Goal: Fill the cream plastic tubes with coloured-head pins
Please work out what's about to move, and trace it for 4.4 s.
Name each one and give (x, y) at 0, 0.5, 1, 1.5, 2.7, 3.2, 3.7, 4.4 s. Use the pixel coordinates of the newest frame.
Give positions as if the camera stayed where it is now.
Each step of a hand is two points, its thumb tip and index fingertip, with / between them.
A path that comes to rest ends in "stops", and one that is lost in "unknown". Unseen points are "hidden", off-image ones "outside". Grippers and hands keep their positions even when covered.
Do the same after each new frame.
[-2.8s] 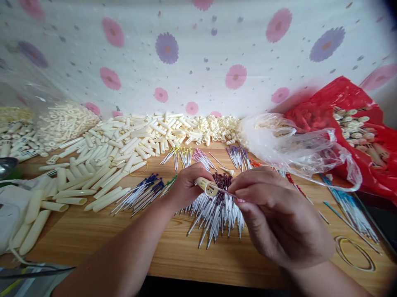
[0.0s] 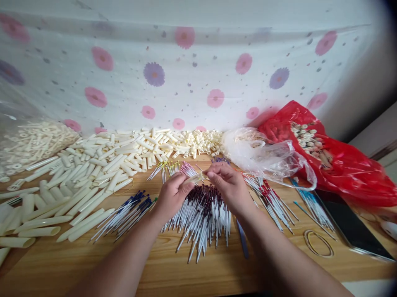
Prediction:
cream slotted plastic tube: (195, 178) (190, 174) (191, 174) (181, 173) (174, 169) stops
left hand: (193, 183)/(191, 187) (188, 179)/(189, 185) (191, 182)/(189, 186) (194, 183)/(191, 182) (189, 178)/(187, 178) stops
right hand: (212, 170)/(209, 173) (228, 170)/(230, 167) (227, 168)/(229, 167) (194, 187)/(201, 184) (219, 172)/(217, 165) (216, 169)/(219, 167) (217, 167)/(219, 164) (210, 162)/(213, 161)

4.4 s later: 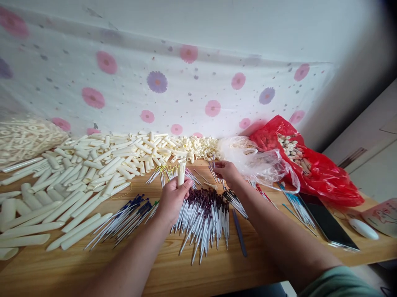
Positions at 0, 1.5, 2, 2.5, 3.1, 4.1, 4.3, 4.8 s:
cream slotted plastic tube: (181, 173) (183, 173) (189, 179) (193, 192) (199, 197) stops
purple-head pin: (215, 167) (199, 188) (203, 187) (212, 188) (229, 190) (217, 200) (225, 200) (222, 199)
left hand: (194, 180)/(191, 182) (198, 183)/(197, 185) (201, 187)/(200, 189) (204, 191)/(201, 196) (205, 198)/(201, 203) (204, 198)/(205, 204) stops
right hand: (210, 166)/(212, 165) (206, 187)/(200, 173) (208, 183)/(209, 186) unknown

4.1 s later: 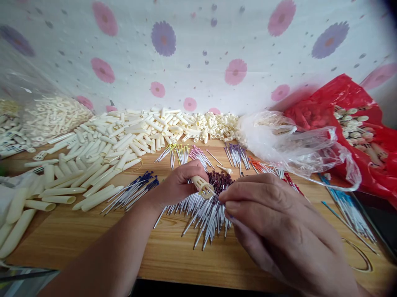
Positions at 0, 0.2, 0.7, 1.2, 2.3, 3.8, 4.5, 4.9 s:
cream slotted plastic tube: (203, 186) (203, 186) (203, 185) (204, 186) (207, 178) (199, 157) (210, 177) (209, 180)
purple-head pin: (218, 197) (232, 200) (225, 198) (229, 200) (220, 177) hidden hidden hidden
left hand: (208, 184)/(210, 191) (208, 185)/(208, 191) (209, 187)/(209, 192) (211, 189)/(206, 192) (213, 184)/(208, 181) (200, 170)/(204, 169) (208, 186)/(216, 178) (209, 186)/(219, 178)
right hand: (237, 216)/(220, 218) (246, 211)/(228, 212) (248, 210)/(229, 217) (245, 208)/(230, 210) (229, 185)/(226, 182) (268, 200)/(259, 200) unknown

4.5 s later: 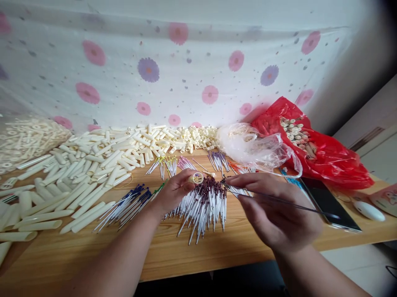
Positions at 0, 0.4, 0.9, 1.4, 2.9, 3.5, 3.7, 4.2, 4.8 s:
cream slotted plastic tube: (196, 178) (196, 179) (197, 181) (196, 181) (191, 176) (190, 176) (190, 176) (191, 176) (174, 173)
metal tweezers: (288, 204) (239, 189) (244, 190) (236, 189) (239, 210) (242, 212) stops
orange-head pin: hidden hidden hidden hidden hidden hidden hidden (236, 167) (193, 174)
right hand: (240, 196)/(246, 192) (216, 189)/(214, 180) (216, 190)/(217, 181) (212, 188)/(210, 181) (250, 206)/(241, 199) (238, 167)/(239, 163) (238, 167)/(240, 163) (236, 170)/(238, 167) (196, 170)/(198, 172)

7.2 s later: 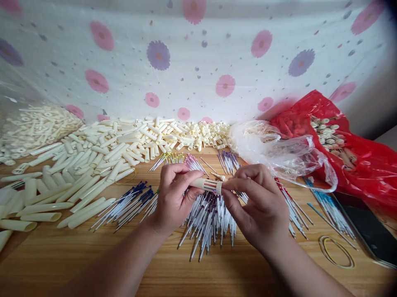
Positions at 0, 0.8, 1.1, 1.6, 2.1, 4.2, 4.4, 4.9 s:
cream slotted plastic tube: (206, 185) (194, 166) (192, 162) (196, 165) (200, 167) (191, 185) (198, 190) (205, 187)
turquoise-head pin: hidden hidden hidden (325, 197) (319, 192) hidden (242, 209) (217, 191)
left hand: (204, 190)/(205, 173) (193, 174)/(195, 173) (192, 172)/(194, 174) (194, 174)/(195, 173) (196, 176)/(197, 174) (206, 183)/(205, 184) (210, 185)/(210, 187) (214, 194)/(210, 184)
right hand: (226, 189)/(223, 190) (266, 183)/(259, 186) (284, 164)/(282, 160) (326, 201)/(332, 206) (319, 209)/(317, 205) unknown

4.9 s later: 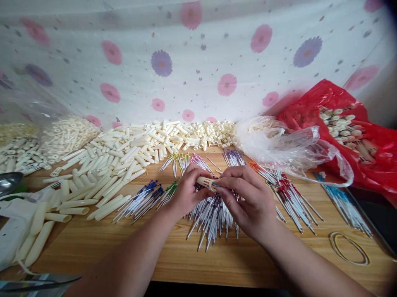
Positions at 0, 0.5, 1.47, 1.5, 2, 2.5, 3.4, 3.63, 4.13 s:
cream slotted plastic tube: (207, 183) (208, 180) (205, 172) (205, 171) (197, 178) (196, 181) (198, 181) (198, 182) (202, 178)
red-head pin: hidden hidden hidden hidden hidden hidden (296, 198) (295, 202) (247, 189)
left hand: (215, 189)/(212, 181) (208, 185)/(209, 175) (199, 176)/(202, 176) (200, 176)/(202, 177) (210, 183)/(202, 188) (210, 187)/(202, 191) (211, 186)/(205, 189) (211, 185)/(204, 190) (216, 186)/(215, 187)
right hand: (222, 188)/(214, 186) (223, 182)/(222, 184) (275, 154)/(269, 148) (277, 160)/(273, 155) (294, 206)/(290, 207) (288, 209)/(288, 208) (300, 203)/(301, 206) (303, 201)/(302, 205) (247, 189)/(247, 182)

